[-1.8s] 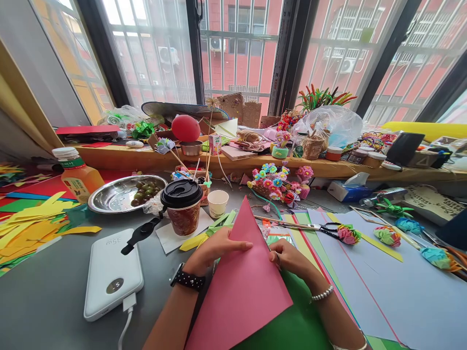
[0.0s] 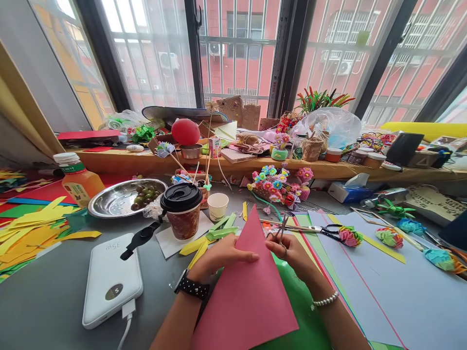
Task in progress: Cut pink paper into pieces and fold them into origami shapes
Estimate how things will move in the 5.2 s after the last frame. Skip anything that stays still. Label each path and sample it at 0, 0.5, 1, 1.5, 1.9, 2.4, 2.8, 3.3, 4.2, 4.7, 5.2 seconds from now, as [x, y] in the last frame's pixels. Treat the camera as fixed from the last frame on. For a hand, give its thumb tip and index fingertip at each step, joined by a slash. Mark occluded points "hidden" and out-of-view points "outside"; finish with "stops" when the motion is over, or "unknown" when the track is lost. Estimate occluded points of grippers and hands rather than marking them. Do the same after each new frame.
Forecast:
pink paper sheet: [248, 292] [246, 300] [254, 304] [257, 303] [257, 302] [256, 302] [257, 302] [256, 301] [252, 299] stops
small metal scissors: [280, 234] [276, 242] [273, 244] [275, 244] [276, 246] [276, 247] [276, 247] [277, 248] [283, 237] [275, 243] [271, 253]
left hand: [259, 259]/[259, 257] [254, 229]/[249, 244] [263, 238]/[257, 252] [267, 242]/[259, 255] [266, 242]/[257, 254] [265, 241]/[258, 254] [265, 241]/[259, 253] [266, 241]/[258, 255] [259, 232]/[256, 246] [257, 234]/[250, 245] [261, 239]/[253, 247]
right hand: [266, 244]/[270, 250] [263, 254]/[268, 261] [273, 254]/[278, 263] [276, 256]/[282, 264] [274, 256]/[282, 263] [274, 255]/[281, 263] [276, 255]/[282, 264] [278, 251]/[279, 263] [269, 249]/[273, 259] [267, 253]/[275, 268] [270, 267]/[283, 273]

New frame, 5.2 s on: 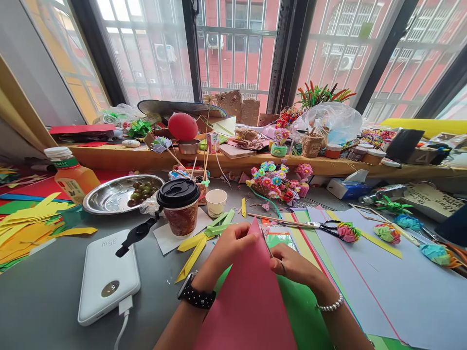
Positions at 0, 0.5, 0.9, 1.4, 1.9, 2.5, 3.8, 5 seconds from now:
small metal scissors: [270, 249] [269, 247] [271, 252] [272, 253] [273, 253] [274, 255] stops
right hand: [269, 263]/[281, 269] [270, 261]/[280, 268] [268, 259]/[279, 269] [269, 257]/[278, 270] [270, 255]/[275, 270] [270, 255]/[276, 269] [273, 253]/[277, 267] [277, 253]/[276, 272]

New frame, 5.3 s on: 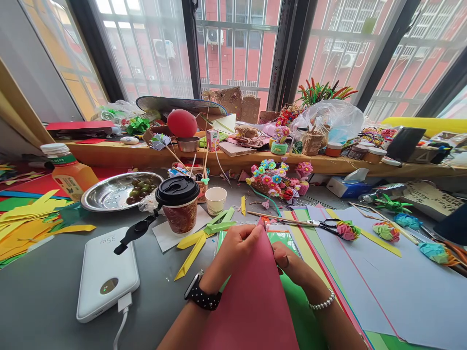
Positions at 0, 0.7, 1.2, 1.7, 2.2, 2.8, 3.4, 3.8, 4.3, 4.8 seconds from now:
small metal scissors: [277, 255] [273, 246] [273, 247] [273, 247] [275, 249] stops

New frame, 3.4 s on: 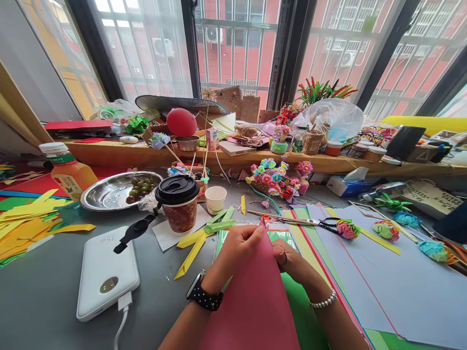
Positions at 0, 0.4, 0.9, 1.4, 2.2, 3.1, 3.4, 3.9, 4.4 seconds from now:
pink paper sheet: [254, 298] [254, 299] [254, 299] [256, 300] [248, 295] [274, 212] [271, 207] [255, 202] [256, 201]
small metal scissors: [277, 250] [277, 250] [276, 250] [277, 249] [292, 226] [318, 229] [319, 229] [302, 225] [309, 227]
left hand: [263, 227]/[250, 243] [264, 228]/[251, 243] [264, 228]/[251, 244] [265, 229]/[252, 245] [256, 217]/[246, 235] [238, 206]/[217, 199] [262, 222]/[260, 220] [255, 223]/[255, 219] [259, 232]/[258, 231]
right hand: [275, 249]/[280, 264] [276, 249]/[280, 263] [277, 249]/[280, 265] [276, 249]/[279, 265] [274, 233]/[270, 246] [310, 211]/[311, 215] [316, 210]/[315, 216] [282, 220]/[283, 222] [298, 213]/[299, 216]

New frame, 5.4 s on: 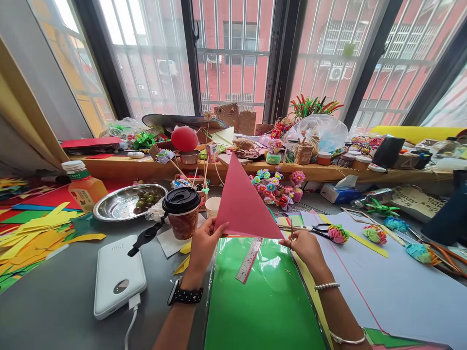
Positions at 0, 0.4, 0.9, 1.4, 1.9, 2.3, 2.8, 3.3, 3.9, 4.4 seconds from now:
pink paper sheet: [244, 206] [242, 206] [257, 223] [254, 224] [245, 231] [253, 241] [270, 219] [288, 213] [265, 212] [257, 222]
left hand: [229, 224]/[227, 219] [222, 222]/[222, 216] [232, 225]/[233, 221] [245, 233]/[247, 237] [251, 240]/[252, 239] [253, 242]/[256, 241] [231, 228]/[233, 225] [266, 266]/[255, 224] [244, 230]/[247, 224] [226, 228]/[229, 226]
right hand: [280, 241]/[288, 245] [284, 245]/[289, 248] [275, 229]/[275, 221] [266, 236]/[270, 215] [259, 253]/[249, 236] [262, 246]/[253, 233] [291, 222]/[286, 224] [291, 227]/[289, 234] [286, 224]/[285, 218] [297, 227]/[290, 219]

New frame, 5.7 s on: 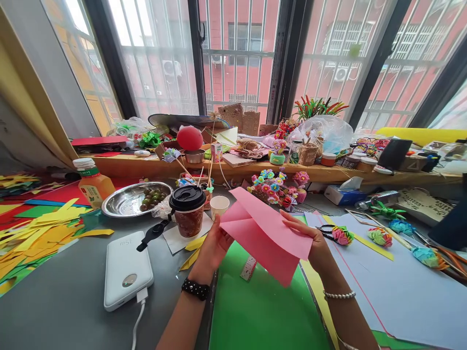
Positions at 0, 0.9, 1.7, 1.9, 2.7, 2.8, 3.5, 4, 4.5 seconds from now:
pink paper sheet: [266, 231] [266, 239] [255, 247] [255, 251] [264, 265] [263, 267] [263, 271] stops
left hand: [222, 215]/[232, 215] [242, 228]/[242, 223] [241, 225]/[248, 222] [243, 227]/[247, 225] [252, 233]/[254, 226] [247, 229]/[249, 222] [245, 228]/[248, 223] stops
right hand: [290, 233]/[284, 220] [283, 238]/[279, 228] [279, 268]/[261, 245] [280, 284]/[268, 244] [266, 223]/[263, 221] [265, 226]/[261, 223] stops

